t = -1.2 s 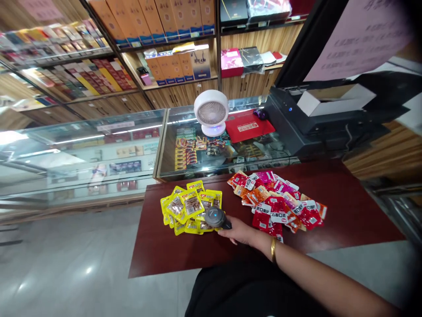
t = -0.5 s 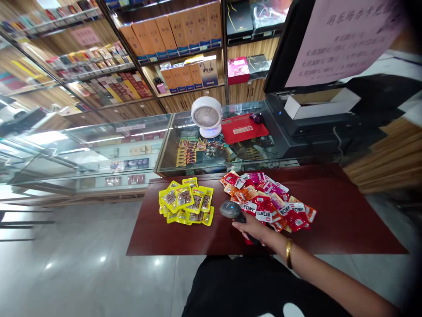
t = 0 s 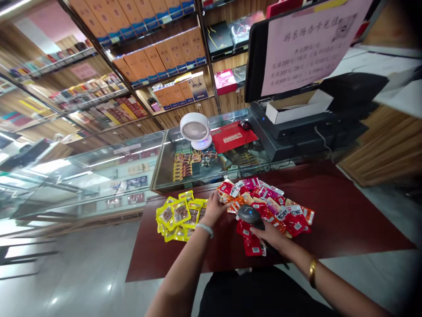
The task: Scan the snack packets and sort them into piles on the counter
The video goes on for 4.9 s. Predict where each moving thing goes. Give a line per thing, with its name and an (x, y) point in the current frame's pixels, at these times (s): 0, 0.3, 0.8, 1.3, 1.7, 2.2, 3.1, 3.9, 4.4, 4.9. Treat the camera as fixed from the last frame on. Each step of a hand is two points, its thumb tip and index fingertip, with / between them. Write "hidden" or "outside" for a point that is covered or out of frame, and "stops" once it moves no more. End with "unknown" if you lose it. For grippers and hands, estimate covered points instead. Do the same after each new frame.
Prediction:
gray handheld barcode scanner: (249, 216) (254, 211) (257, 201) (250, 200) (235, 199) (222, 199) (240, 197) (225, 210) (246, 214) (244, 213)
orange snack packet: hidden hidden hidden (233, 208) (217, 200) (210, 198) (209, 202) (209, 202) (209, 202) hidden
red snack packet: (226, 188) (230, 186) (240, 190) (232, 185) (232, 185) (232, 185) (232, 183) (204, 196) (206, 192) (206, 192)
left hand: (227, 206)/(218, 193) (243, 197)/(231, 185) (236, 195)/(232, 189) (231, 196)/(233, 196) (214, 205)/(215, 205) (210, 206)/(211, 205) (229, 191)/(231, 189) (198, 206)/(197, 200) (236, 204)/(231, 199) (225, 203)/(226, 203)
right hand: (249, 229)/(249, 224) (255, 222)/(253, 217) (256, 210)/(258, 210) (248, 208)/(251, 211) (234, 208)/(237, 211) (221, 208)/(225, 209) (238, 205)/(241, 208) (225, 222)/(229, 221) (243, 224)/(246, 224) (243, 223)/(246, 224)

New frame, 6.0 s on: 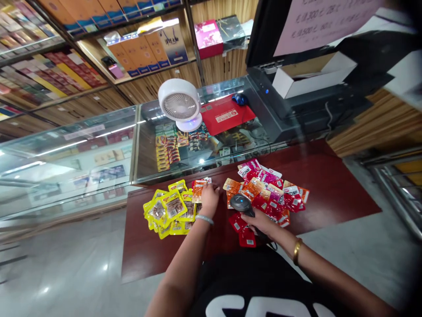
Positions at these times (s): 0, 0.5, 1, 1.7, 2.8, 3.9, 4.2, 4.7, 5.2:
gray handheld barcode scanner: (241, 204) (245, 203) (227, 205) (243, 211) (221, 214) (262, 210) (254, 205) (232, 205) (240, 216)
orange snack packet: (232, 187) (231, 187) (217, 191) (196, 189) (196, 189) hidden hidden hidden hidden
orange snack packet: (230, 200) (230, 200) (230, 200) (228, 198) (211, 199) (197, 185) stops
orange snack packet: hidden hidden hidden hidden (248, 194) (253, 189) (241, 190) (213, 210) (210, 215)
left hand: (217, 189)/(216, 185) (226, 184)/(225, 184) (211, 191)/(211, 189) (223, 190)/(225, 185) (201, 196)/(201, 197) (245, 195)/(239, 187) (233, 200)/(228, 193) (221, 211)/(213, 206) (201, 214)/(197, 206)
right hand: (241, 216)/(243, 215) (244, 214)/(247, 214) (228, 217)/(233, 216) (242, 223)/(246, 222) (223, 229)/(226, 225) (260, 221)/(262, 221) (254, 216)/(255, 215) (233, 218)/(235, 217) (241, 229)/(244, 226)

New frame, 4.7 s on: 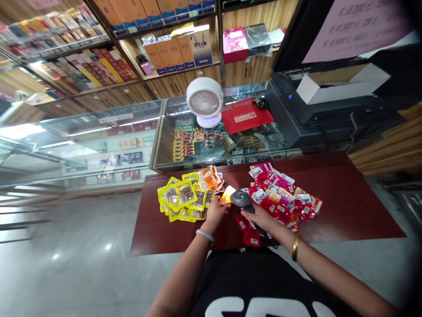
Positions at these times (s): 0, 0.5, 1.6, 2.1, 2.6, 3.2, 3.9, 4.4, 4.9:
gray handheld barcode scanner: (241, 200) (248, 211) (258, 210) (254, 206) (242, 206) (264, 214) (249, 204) (251, 206) (261, 212)
red snack packet: hidden (250, 193) (252, 194) (237, 195) (227, 196) (216, 197) (216, 197) hidden hidden
red snack packet: hidden hidden hidden hidden hidden (250, 215) (234, 198) (219, 191) (219, 193)
red snack packet: hidden hidden hidden (241, 227) (241, 227) (241, 227) (241, 227) (241, 227) (245, 219)
left hand: (229, 205)/(221, 199) (210, 204)/(207, 196) (248, 197)/(245, 192) (227, 197)/(228, 198) unknown
right hand: (241, 211)/(243, 212) (248, 223)/(250, 222) (257, 221)/(259, 220) (253, 217)/(254, 217) (241, 218)/(244, 217) (262, 225)/(263, 225) (249, 215)/(251, 216) (252, 217)/(253, 218) (260, 223)/(262, 224)

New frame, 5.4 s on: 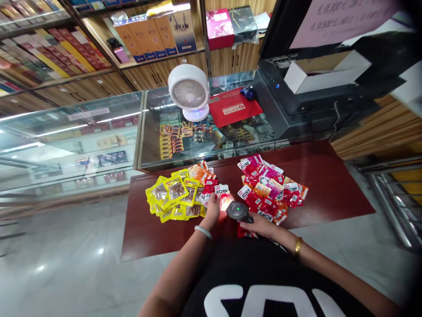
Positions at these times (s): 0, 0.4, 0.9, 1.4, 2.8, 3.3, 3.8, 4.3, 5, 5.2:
gray handheld barcode scanner: (237, 211) (239, 208) (258, 206) (256, 202) (263, 189) (254, 187) (232, 190) (254, 183) (252, 185) (244, 186)
red snack packet: (224, 197) (207, 184) (205, 190) (205, 190) hidden hidden hidden hidden hidden hidden
red snack packet: (248, 195) (248, 195) (248, 192) (234, 192) (202, 183) (202, 183) hidden hidden hidden hidden
red snack packet: hidden hidden hidden (248, 165) (249, 162) (236, 174) (203, 182) (213, 176) (213, 176) hidden
pink snack packet: hidden hidden hidden hidden (252, 161) (252, 161) (252, 161) (252, 161) (237, 167) (231, 171)
left hand: (220, 194)/(220, 197) (204, 191)/(196, 183) (242, 194)/(239, 190) (227, 193)/(224, 191) (248, 169)/(240, 161) (231, 177)/(224, 172) (200, 182)/(190, 179) (239, 166)/(234, 158) (234, 168)/(234, 169) (226, 172)/(227, 175)
right hand: (240, 225)/(240, 221) (240, 221)/(242, 219) (257, 216)/(259, 217) (255, 213)/(255, 213) (260, 199)/(261, 200) (253, 197)/(253, 198) (233, 201)/(235, 200) (252, 192)/(253, 193) (251, 194)/(252, 195) (243, 196)/(245, 197)

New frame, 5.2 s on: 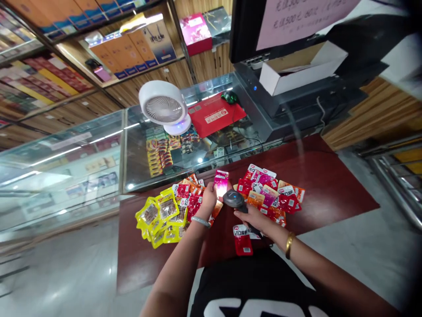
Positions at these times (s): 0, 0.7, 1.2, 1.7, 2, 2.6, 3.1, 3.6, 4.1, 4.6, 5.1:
gray handheld barcode scanner: (235, 201) (240, 215) (267, 214) (250, 208) (238, 210) (250, 210) (257, 209) (237, 209) (237, 213) (253, 212) (246, 210)
pink snack packet: (222, 183) (187, 195) stops
orange snack packet: hidden (254, 202) (255, 198) (237, 200) (221, 202) (213, 204) (200, 201) (200, 201) hidden hidden hidden
red snack packet: hidden (245, 185) (245, 185) (245, 185) (245, 185) (245, 185) (243, 187) (228, 191) (202, 197) stops
orange snack packet: hidden hidden hidden hidden hidden hidden hidden (242, 191) (242, 191) (243, 188) (227, 193)
left hand: (216, 186)/(218, 188) (195, 205)/(189, 197) (252, 202)/(246, 196) (234, 205)/(231, 199) (219, 208)/(214, 202) (216, 197)/(211, 185) (243, 187)/(238, 180) (221, 191)/(223, 190) (199, 198)/(194, 191) (244, 193)/(236, 182) (229, 193)/(230, 188)
right hand: (234, 213)/(237, 212) (240, 229)/(241, 227) (264, 225)/(266, 226) (249, 220)/(251, 218) (238, 224)/(240, 220) (249, 222)/(251, 221) (255, 220)/(257, 219) (236, 221)/(238, 220) (237, 227)/(240, 225) (250, 225)/(253, 225) (244, 224)/(248, 223)

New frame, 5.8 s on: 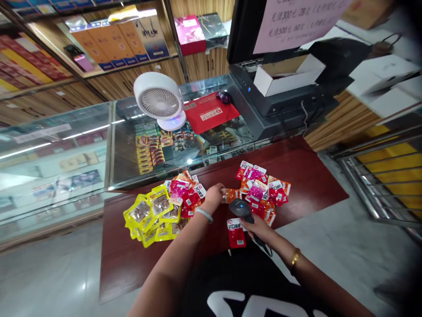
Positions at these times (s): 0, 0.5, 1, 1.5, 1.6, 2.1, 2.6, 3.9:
gray handheld barcode scanner: (241, 210) (214, 216) (222, 216) (252, 216) (253, 217) (240, 222) (235, 222) (256, 212)
orange snack packet: (229, 195) (208, 200) (192, 201) (192, 199) (192, 199) (192, 199) (192, 199) hidden
red snack packet: (236, 234) (236, 234) (236, 234) (237, 232) (234, 224) (215, 216) (207, 218) (208, 220)
left hand: (223, 193)/(224, 190) (199, 199)/(200, 198) (179, 210)/(175, 202) (237, 233)/(230, 222) (233, 228)/(226, 221) (215, 219)/(209, 216) (204, 222)/(195, 215) (238, 216)/(234, 208)
right hand: (239, 221)/(242, 221) (214, 230)/(217, 226) (225, 232)/(229, 229) (257, 230)/(254, 225) (257, 231)/(254, 225) (247, 237)/(243, 229) (241, 238)/(239, 230) (261, 226)/(259, 221)

